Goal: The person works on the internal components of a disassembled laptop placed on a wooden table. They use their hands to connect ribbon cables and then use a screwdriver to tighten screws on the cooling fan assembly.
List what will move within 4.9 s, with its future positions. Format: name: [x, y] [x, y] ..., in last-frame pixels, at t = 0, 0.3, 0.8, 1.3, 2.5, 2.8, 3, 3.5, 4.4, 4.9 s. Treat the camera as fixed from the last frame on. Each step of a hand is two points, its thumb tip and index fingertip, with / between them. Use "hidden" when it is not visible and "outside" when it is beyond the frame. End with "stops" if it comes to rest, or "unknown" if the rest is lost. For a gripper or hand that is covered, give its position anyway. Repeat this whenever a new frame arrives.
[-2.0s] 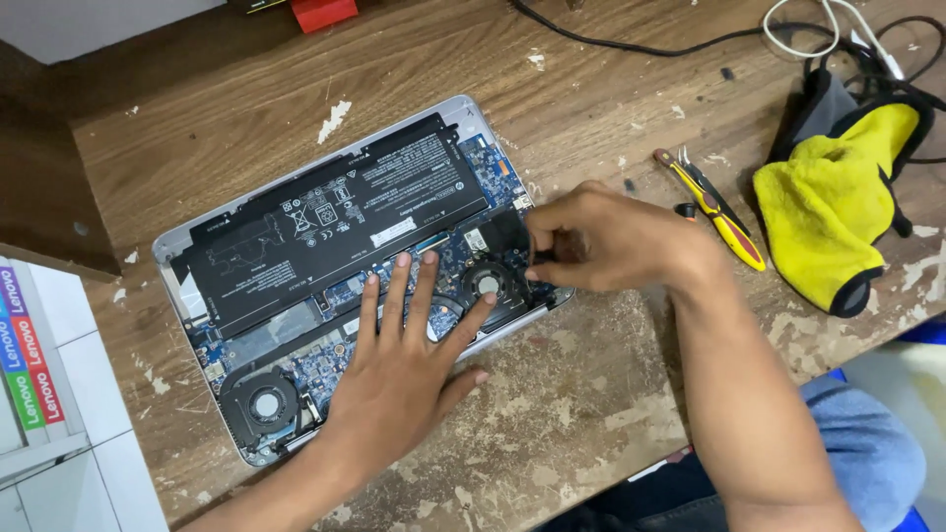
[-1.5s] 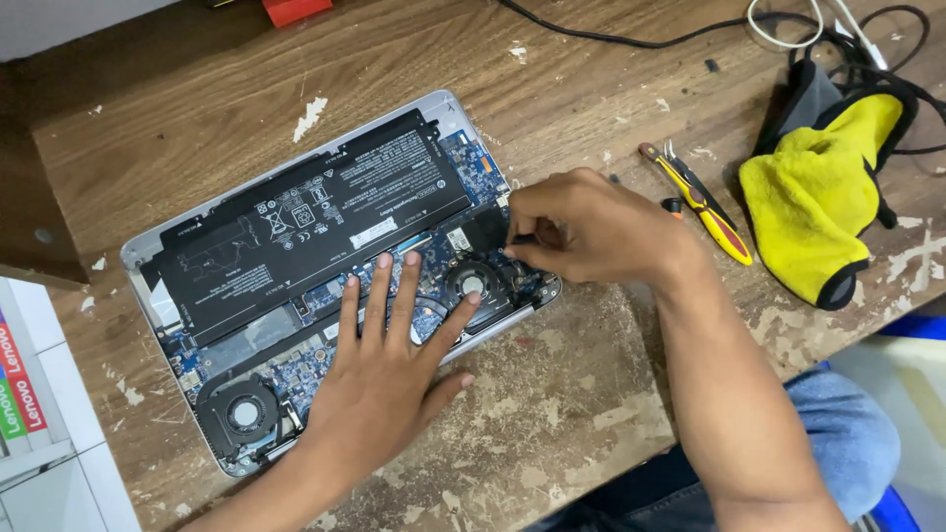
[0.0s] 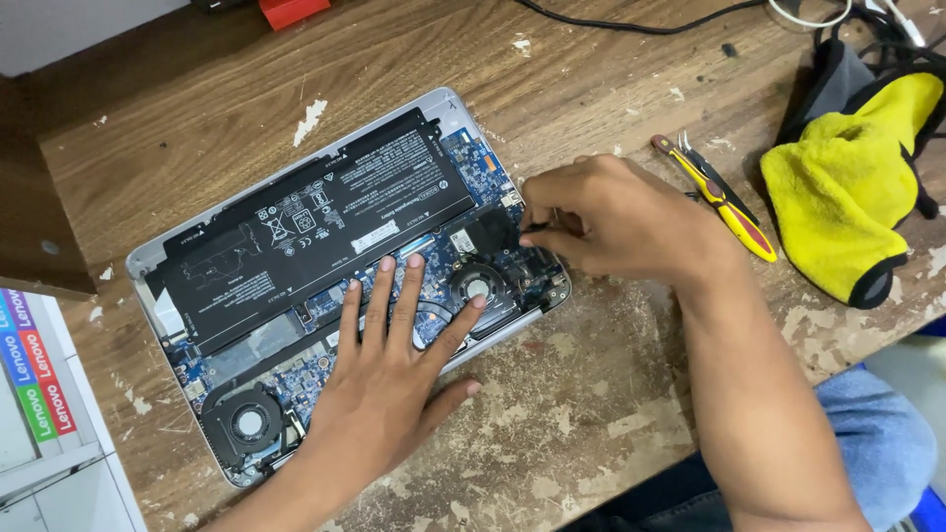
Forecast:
small black stick tool: [538, 228] [538, 241] [535, 247] [534, 247] [526, 245] [518, 243] [533, 263] [522, 266] [520, 269] [502, 270]
left hand: [479, 387]/[482, 299] [477, 388]/[480, 300] [479, 386]/[483, 297] [480, 387]/[483, 298] [480, 387]/[484, 298] [482, 386]/[484, 298] [479, 388]/[483, 299] [470, 361]/[454, 262] [343, 67]/[283, 49] [501, 351]/[471, 282]
right hand: [525, 250]/[550, 245] [531, 260]/[562, 249] [520, 271]/[537, 261] [519, 270]/[541, 261] [515, 276]/[529, 270] [505, 270]/[520, 264] [520, 288]/[536, 279] [513, 293]/[544, 281] [511, 294]/[542, 279] [490, 292]/[518, 281]

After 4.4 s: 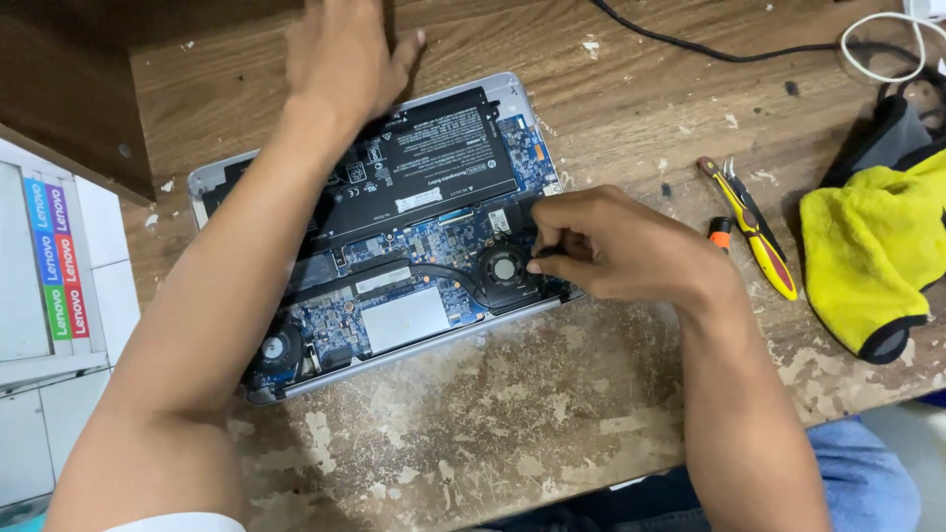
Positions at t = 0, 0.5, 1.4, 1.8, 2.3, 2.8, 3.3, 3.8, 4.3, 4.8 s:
small black stick tool: [551, 251] [536, 247] [562, 224] [570, 223] [576, 245] [569, 226] [568, 233] [565, 214] [554, 224] [561, 225]
left hand: [423, 36]/[373, 9] [518, 324]/[505, 254] [522, 339]/[496, 287] [524, 342]/[531, 260] [527, 346]/[515, 251] [523, 345]/[492, 276] [521, 345]/[529, 263] [526, 345]/[498, 257] [525, 344]/[500, 272] [521, 347]/[517, 274]
right hand: [538, 274]/[571, 263] [520, 267]/[549, 260] [546, 242]/[573, 237] [561, 240]/[585, 238] [560, 261]/[591, 255] [554, 248]/[580, 243] [553, 252]/[570, 253] [545, 233]/[564, 228] [535, 242]/[554, 238] [543, 241]/[558, 240]

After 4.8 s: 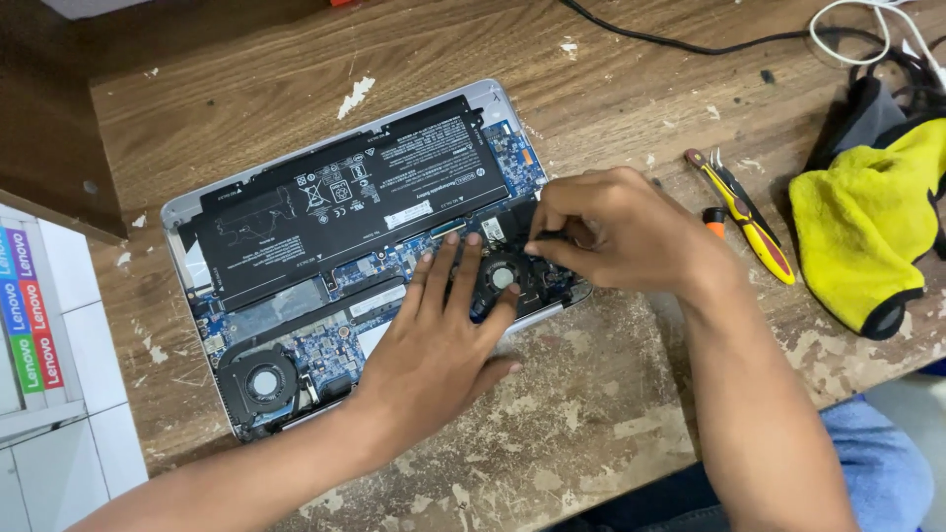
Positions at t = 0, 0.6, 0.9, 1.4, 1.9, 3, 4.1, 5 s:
open silver laptop: [372, 259] [372, 259] [372, 259] [372, 259] [372, 259] [376, 298] [380, 291] [380, 291]
orange and black screwdriver: [714, 229] [714, 229] [714, 229] [714, 229] [714, 229] [714, 229] [714, 229] [640, 287]
small black stick tool: [551, 236] [575, 251] [570, 246] [581, 247] [578, 232] [578, 246] [576, 282] [576, 282]
left hand: [521, 364]/[510, 290] [519, 363]/[499, 296] [517, 364]/[499, 295] [518, 365]/[498, 299] [519, 362]/[493, 290] [524, 360]/[486, 337] [465, 324]/[461, 277] [527, 361]/[490, 276]
right hand: [534, 254]/[549, 252] [565, 266]/[591, 259] [557, 264]/[581, 260] [565, 264]/[588, 255] [565, 258]/[594, 249] [585, 266]/[603, 257] [651, 254]/[706, 267] [600, 318]/[699, 248]

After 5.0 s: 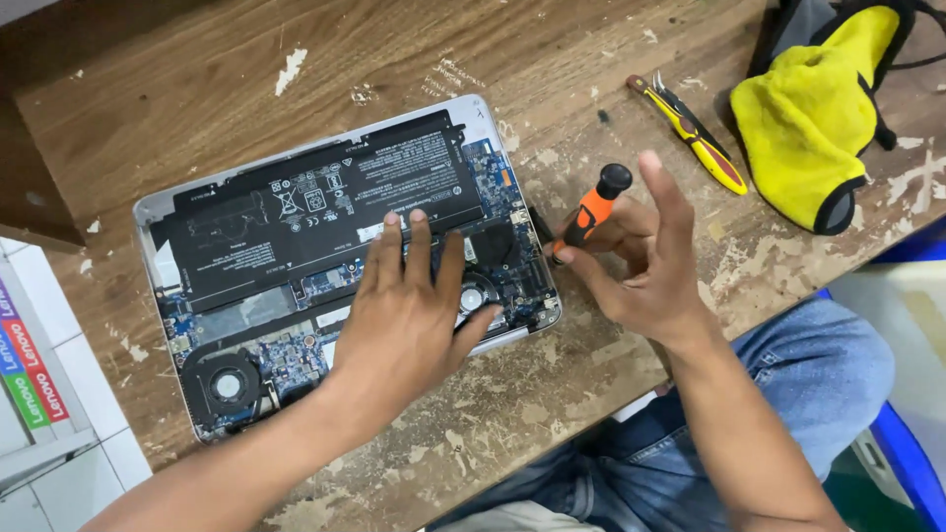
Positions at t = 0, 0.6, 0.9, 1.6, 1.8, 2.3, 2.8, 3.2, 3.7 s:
orange and black screwdriver: [588, 216] [589, 213] [565, 206] [579, 222] [575, 223] [571, 225] [569, 213] [545, 214] [552, 220]
left hand: [499, 310]/[453, 234] [524, 344]/[518, 256] [524, 349]/[520, 253] [523, 346]/[527, 260] [523, 347]/[529, 259] [523, 344]/[528, 257] [524, 353]/[520, 262] [540, 340]/[520, 265] [557, 326]/[524, 251]
right hand: [562, 257]/[639, 168] [551, 245]/[635, 193] [529, 243]/[605, 190] [541, 254]/[628, 208] [538, 257]/[624, 208] [530, 253]/[614, 212] [525, 245]/[594, 194] [519, 251]/[552, 189] [523, 247]/[565, 188]

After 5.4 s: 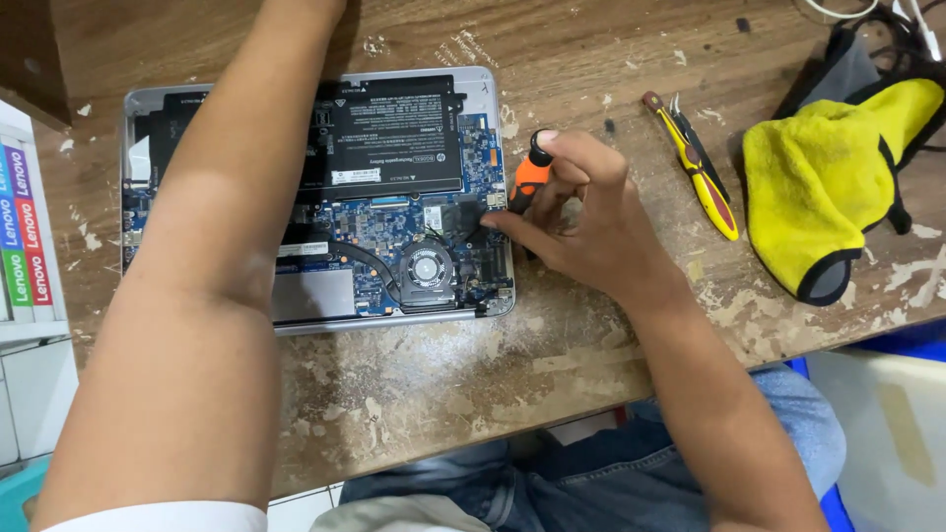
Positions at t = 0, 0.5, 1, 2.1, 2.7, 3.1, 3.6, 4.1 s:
right hand: [496, 224]/[545, 154] [494, 221]/[544, 151] [491, 220]/[540, 143] [504, 218]/[536, 159] [518, 211]/[550, 144] [517, 211]/[555, 136] [521, 206]/[547, 144] [506, 221]/[531, 147]

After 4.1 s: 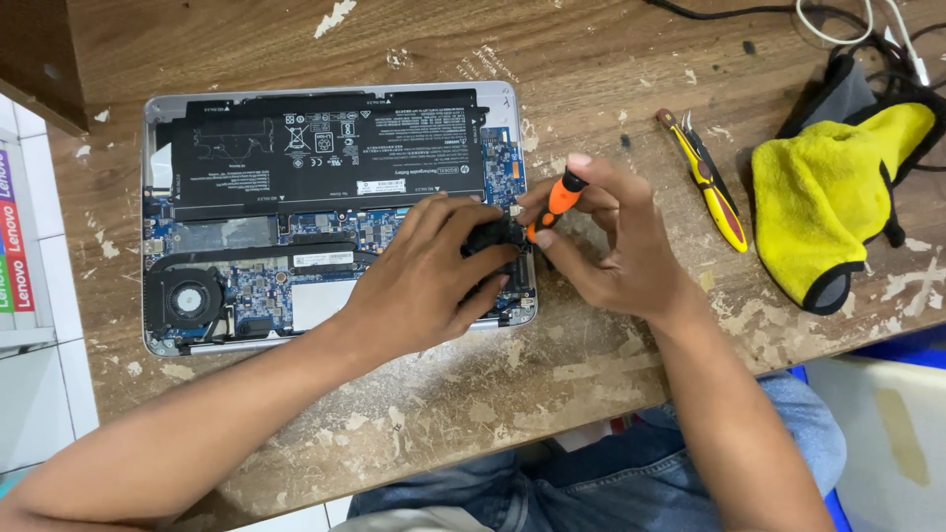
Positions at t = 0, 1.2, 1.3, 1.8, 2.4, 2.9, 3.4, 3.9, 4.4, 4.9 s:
right hand: [537, 240]/[574, 172] [545, 242]/[570, 172] [534, 242]/[574, 167] [544, 232]/[573, 173] [537, 240]/[583, 168] [549, 236]/[573, 170] [544, 244]/[571, 173] [549, 231]/[574, 169] stops

